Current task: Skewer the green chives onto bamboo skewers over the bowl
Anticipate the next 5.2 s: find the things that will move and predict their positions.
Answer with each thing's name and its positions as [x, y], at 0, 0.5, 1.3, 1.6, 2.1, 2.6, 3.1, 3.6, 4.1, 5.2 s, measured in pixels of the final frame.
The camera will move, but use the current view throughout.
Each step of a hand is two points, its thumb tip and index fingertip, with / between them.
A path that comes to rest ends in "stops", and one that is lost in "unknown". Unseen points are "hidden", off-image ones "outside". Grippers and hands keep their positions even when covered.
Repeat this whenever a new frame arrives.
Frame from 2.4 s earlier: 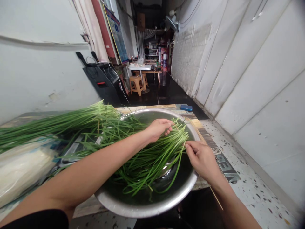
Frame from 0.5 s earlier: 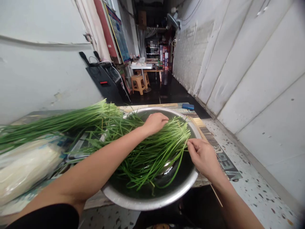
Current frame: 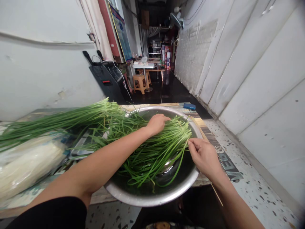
green chive stalk: hidden [154, 125] [157, 130] [158, 130] [157, 131] [157, 131] [157, 131] [159, 135] hidden hidden
left hand: [165, 122]/[171, 121] [171, 119]/[175, 118] [177, 123]/[179, 122] [177, 123]/[179, 121] [178, 124]/[179, 122] [178, 124]/[179, 122] [178, 125]/[179, 121] [180, 130]/[185, 129] [175, 128]/[176, 127] [175, 118]/[176, 116]

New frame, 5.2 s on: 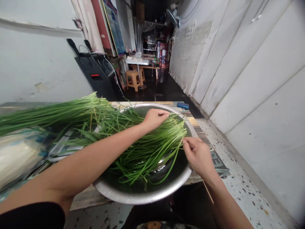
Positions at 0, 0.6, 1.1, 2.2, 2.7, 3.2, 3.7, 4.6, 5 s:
green chive stalk: [149, 122] [150, 126] [149, 126] [151, 128] stops
left hand: [168, 116]/[170, 115] [171, 120]/[171, 121] [171, 120]/[172, 120] [173, 123]/[174, 124] [171, 119]/[173, 119] [172, 120]/[174, 121] [172, 120]/[174, 121] [173, 120]/[174, 120] [174, 123]/[176, 123]

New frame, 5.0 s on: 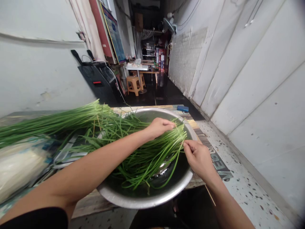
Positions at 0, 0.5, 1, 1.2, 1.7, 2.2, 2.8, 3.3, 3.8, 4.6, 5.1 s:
bamboo skewer threaded with chives: [183, 142] [184, 142] [185, 145] [184, 142] [196, 157] stops
small white sticky scrap: hidden hidden hidden hidden hidden [277, 208] [263, 186] [249, 178] [231, 168] [225, 161] [220, 155]
left hand: [174, 127]/[176, 127] [176, 130]/[176, 132] [169, 126]/[169, 128] [174, 126]/[175, 130] [173, 133]/[173, 131] [173, 133]/[172, 130] [173, 134]/[169, 132] [174, 135]/[170, 132] [182, 137]/[182, 136] [218, 165]/[226, 165] [220, 155]/[226, 161]
right hand: [185, 144]/[185, 153] [185, 143]/[185, 152] [187, 148]/[184, 150] [186, 142]/[183, 146] unknown

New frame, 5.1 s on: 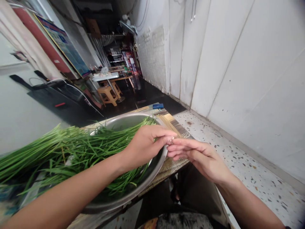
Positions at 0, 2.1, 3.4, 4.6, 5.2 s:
bamboo skewer threaded with chives: [168, 146] [168, 146] [160, 142] [165, 144] [164, 141]
left hand: [171, 138]/[177, 141] [142, 124]/[141, 124] [149, 134]/[149, 139] unknown

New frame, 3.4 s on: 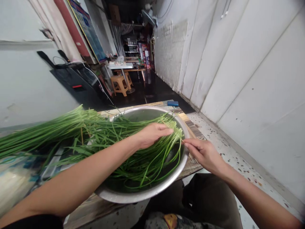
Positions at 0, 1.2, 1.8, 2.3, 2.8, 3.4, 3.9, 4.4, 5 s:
right hand: [186, 144]/[180, 145] [186, 146]/[186, 152] [186, 141]/[189, 150] [186, 142]/[189, 152] [186, 142]/[190, 152] [186, 142]/[189, 152] [186, 143]/[189, 152] [186, 143]/[187, 151] [186, 142]/[186, 151]

